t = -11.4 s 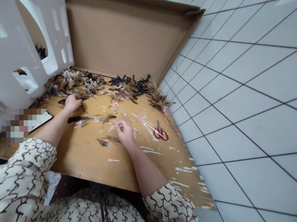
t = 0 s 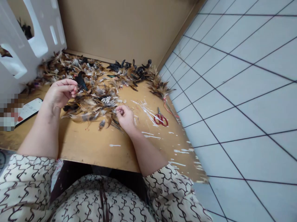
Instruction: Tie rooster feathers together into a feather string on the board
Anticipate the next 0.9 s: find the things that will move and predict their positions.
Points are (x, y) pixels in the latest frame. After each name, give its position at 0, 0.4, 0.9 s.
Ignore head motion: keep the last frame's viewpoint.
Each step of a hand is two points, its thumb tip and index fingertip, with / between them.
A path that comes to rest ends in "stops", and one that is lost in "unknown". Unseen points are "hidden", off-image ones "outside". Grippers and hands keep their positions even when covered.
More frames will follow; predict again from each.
left hand: (78, 89)/(76, 84) (63, 116)/(62, 114) unknown

